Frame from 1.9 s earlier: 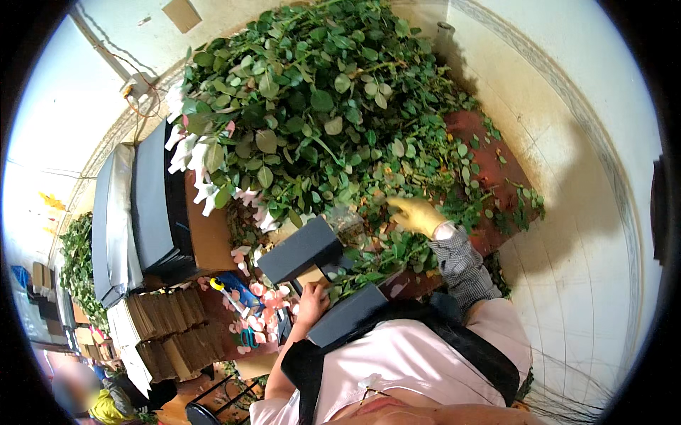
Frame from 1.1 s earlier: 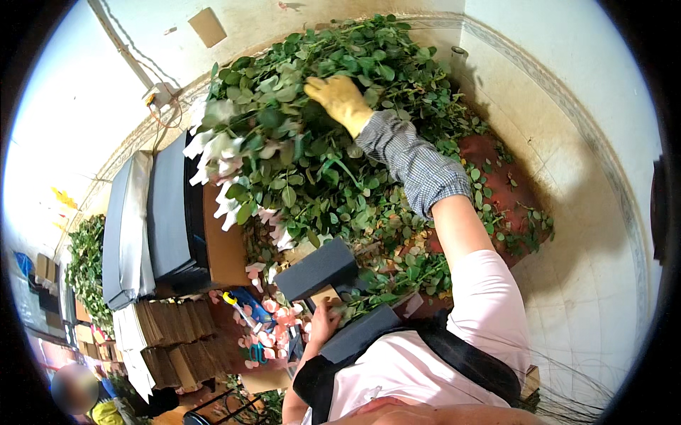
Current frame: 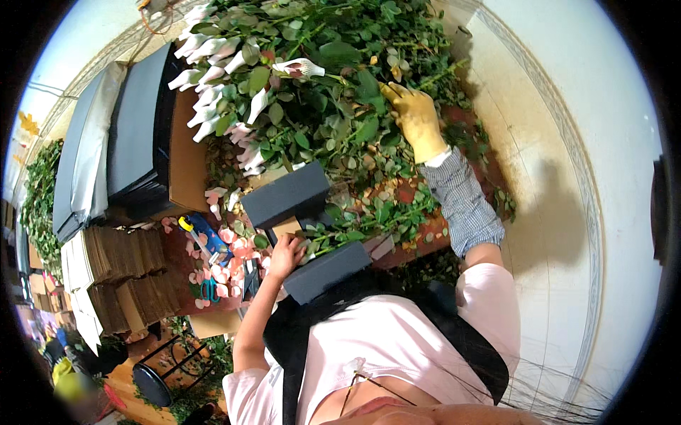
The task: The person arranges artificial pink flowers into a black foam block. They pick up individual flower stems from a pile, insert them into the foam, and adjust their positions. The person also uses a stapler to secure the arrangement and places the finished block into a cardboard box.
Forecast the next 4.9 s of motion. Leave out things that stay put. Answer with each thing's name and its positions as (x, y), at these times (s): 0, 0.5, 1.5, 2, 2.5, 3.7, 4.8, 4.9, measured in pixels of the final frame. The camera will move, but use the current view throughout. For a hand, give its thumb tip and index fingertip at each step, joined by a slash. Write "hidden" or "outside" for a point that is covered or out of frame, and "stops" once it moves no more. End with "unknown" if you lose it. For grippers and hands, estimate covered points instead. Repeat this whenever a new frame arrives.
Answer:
pink rose with leafy stem: (381, 96) (366, 198) (386, 210) (374, 192) (355, 188) (362, 226) stops
pink rose with leafy stem: hidden hidden hidden hidden hidden (353, 111) (363, 128) (374, 140)
left hand: (303, 249)/(301, 240) (315, 212)/(309, 199) (360, 241)/(352, 228) (318, 237)/(303, 215) (299, 230)/(284, 207) (301, 256)/(298, 245) stops
right hand: (396, 108)/(389, 90) (399, 192)/(386, 169) (391, 192)/(387, 185) (539, 192)/(533, 172) (390, 179)/(378, 174) (350, 123)/(342, 114) (359, 134)/(352, 127) (374, 135)/(369, 124)

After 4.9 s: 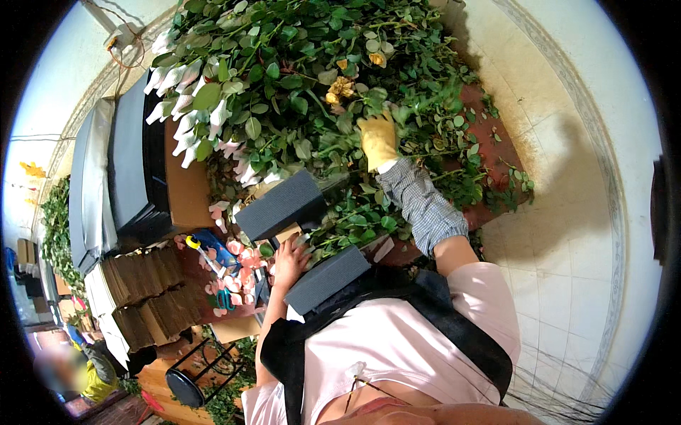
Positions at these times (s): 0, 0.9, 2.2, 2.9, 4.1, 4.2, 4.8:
pink rose with leafy stem: (364, 134) (435, 167) (362, 220) (362, 220) hidden hidden hidden
pink rose with leafy stem: hidden hidden (297, 92) (425, 175) (386, 174) (389, 175) hidden
left hand: (309, 256)/(306, 245) (310, 252)/(301, 234) (309, 256)/(296, 237) (309, 256)/(298, 236) (324, 192)/(320, 186) (329, 196)/(324, 190) (304, 254)/(298, 239)
right hand: (366, 127)/(359, 116) (477, 126)/(476, 123) (330, 122)/(335, 122) (482, 151)/(472, 152) (470, 217)/(482, 209) (455, 208)/(470, 195) (399, 123)/(401, 113)

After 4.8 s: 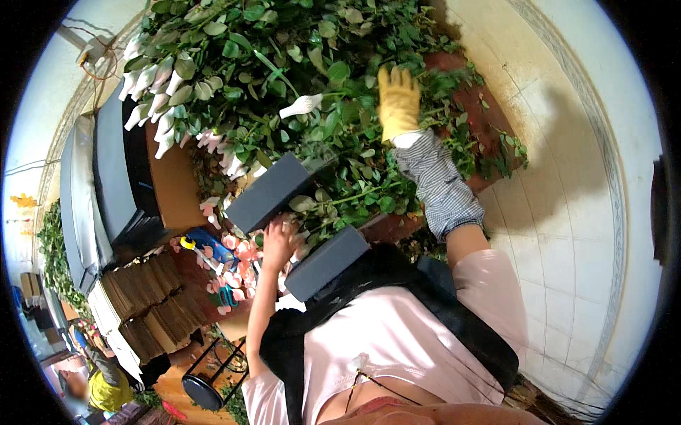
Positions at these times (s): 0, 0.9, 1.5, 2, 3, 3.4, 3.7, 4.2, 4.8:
pink rose with leafy stem: (372, 93) (344, 163) (344, 191) (344, 191) (344, 191) (344, 191) hidden hidden hidden
left hand: (301, 238)/(294, 224) (310, 240)/(292, 223) (305, 238)/(290, 219) (306, 238)/(287, 217) (309, 233)/(296, 219) (291, 247)/(296, 248) (311, 244)/(309, 251) (303, 242)/(298, 247) (278, 242)/(279, 246)
right hand: (386, 95)/(387, 86) (389, 145)/(376, 147) (362, 173)/(354, 163) (380, 153)/(383, 144) (374, 171)/(370, 157) (320, 240)/(307, 233) (333, 235)/(334, 228) (327, 229)/(326, 221) (317, 220)/(320, 212)

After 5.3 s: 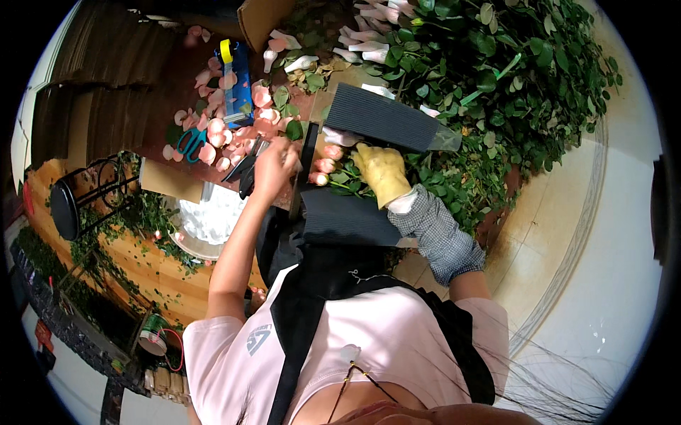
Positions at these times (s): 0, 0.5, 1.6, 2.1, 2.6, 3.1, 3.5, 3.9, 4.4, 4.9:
white mesh bud sleeve: (336, 136) (303, 136) hidden hidden hidden hidden hidden hidden hidden hidden
left hand: (297, 147)/(292, 147) (296, 138)/(294, 137) (297, 169)/(293, 161) (335, 167)/(331, 156) (337, 163)/(331, 159) (337, 156)/(335, 156) (294, 139)/(292, 142) (325, 158)/(322, 153) (333, 157)/(325, 159) (316, 140)/(310, 140)
right hand: (355, 157)/(361, 154) (363, 150)/(365, 139) (347, 162)/(353, 155) (350, 164)/(349, 155) (349, 162)/(352, 157) (350, 165)/(353, 160) (347, 163)/(350, 160) (345, 162)/(351, 159) (347, 162)/(351, 158) (349, 162)/(348, 154)

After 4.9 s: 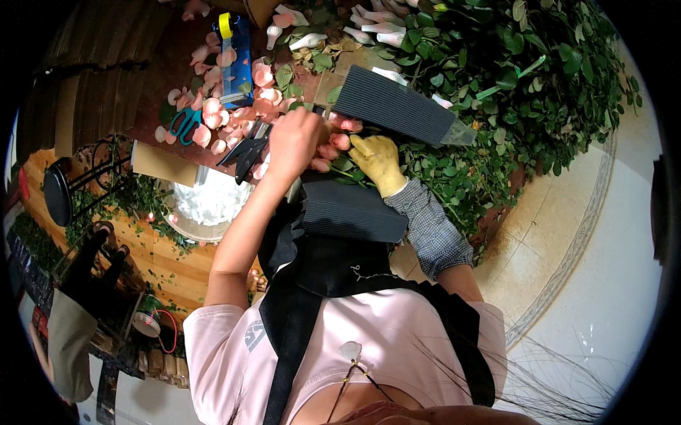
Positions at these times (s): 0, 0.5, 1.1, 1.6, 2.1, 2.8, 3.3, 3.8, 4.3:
left hand: (320, 124)/(313, 123) (329, 148)/(330, 138) (310, 124)/(304, 125) (332, 142)/(331, 133) (312, 160)/(305, 155) (348, 135)/(345, 127) (293, 131)/(284, 113) (318, 167)/(329, 147) (321, 172)/(325, 156)
right hand: (353, 148)/(352, 140) (350, 147)/(352, 140) (348, 147)/(354, 144) (349, 147)/(354, 143) (349, 148)/(355, 138) (361, 139)/(364, 130) (368, 141)/(369, 130) (337, 145)/(343, 142) (346, 147)/(354, 133)

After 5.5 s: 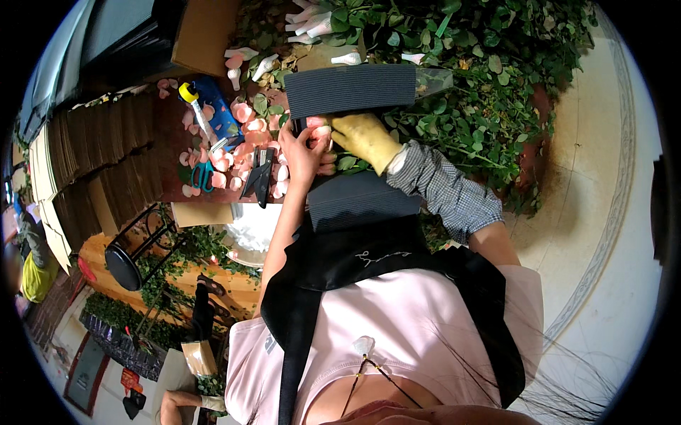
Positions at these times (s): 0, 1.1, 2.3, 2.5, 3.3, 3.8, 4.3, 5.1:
black corrugated sheet: hidden hidden outside hidden (329, 49) (329, 60) (336, 95) (348, 110)
left hand: (325, 137)/(312, 129) (323, 171)/(305, 169) (336, 142)/(335, 140) (342, 141)/(339, 138) (311, 160)/(301, 165) (346, 130)/(332, 116) (274, 109)/(262, 92) (143, 190)/(100, 193)
right hand: (332, 134)/(336, 128) (335, 159)/(338, 139) unknown

